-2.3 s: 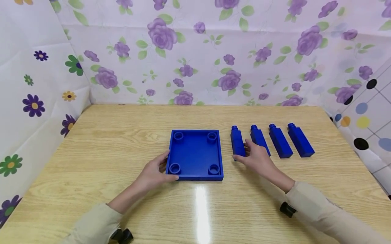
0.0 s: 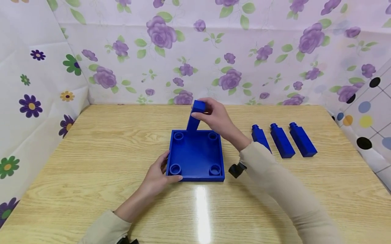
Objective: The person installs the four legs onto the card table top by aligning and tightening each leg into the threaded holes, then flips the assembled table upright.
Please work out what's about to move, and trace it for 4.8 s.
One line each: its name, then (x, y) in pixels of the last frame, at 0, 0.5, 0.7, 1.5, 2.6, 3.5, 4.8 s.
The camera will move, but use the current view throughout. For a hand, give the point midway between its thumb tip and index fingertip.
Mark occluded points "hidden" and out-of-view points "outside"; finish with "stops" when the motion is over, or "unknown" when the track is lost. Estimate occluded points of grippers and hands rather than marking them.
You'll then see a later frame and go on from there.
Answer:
blue square table leg: (195, 117) (179, 120) (177, 121) (176, 124) stops
right hand: (192, 108) (174, 111) (172, 112) (173, 115) (171, 121) (170, 118) (171, 121)

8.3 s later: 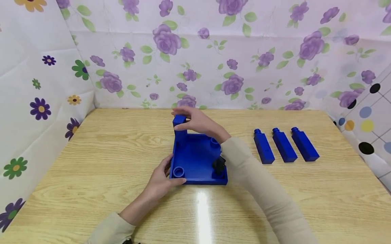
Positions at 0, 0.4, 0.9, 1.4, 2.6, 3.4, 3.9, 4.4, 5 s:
right hand: (171, 118) (175, 121) (176, 121) (175, 124) (175, 123) (183, 121) (224, 120) (253, 136) (261, 149)

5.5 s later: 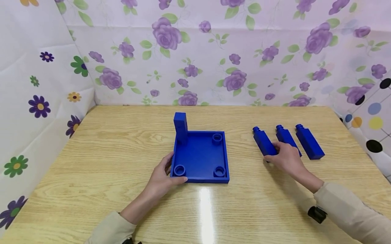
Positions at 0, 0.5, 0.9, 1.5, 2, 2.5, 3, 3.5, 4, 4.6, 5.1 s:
blue square table leg: (265, 144) (262, 145) (256, 135) (254, 125) (246, 121) (228, 121) (220, 125) stops
right hand: (263, 150) (261, 147) (258, 137) (260, 116) (248, 108) (225, 109) (214, 114) (212, 117) (215, 117) (215, 119) (216, 110)

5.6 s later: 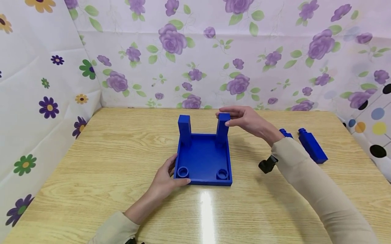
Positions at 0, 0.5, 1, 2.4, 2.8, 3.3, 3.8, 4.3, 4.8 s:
right hand: (219, 117) (219, 118) (218, 120) (218, 121) (218, 123) (217, 123) (217, 125) (217, 125) (217, 120)

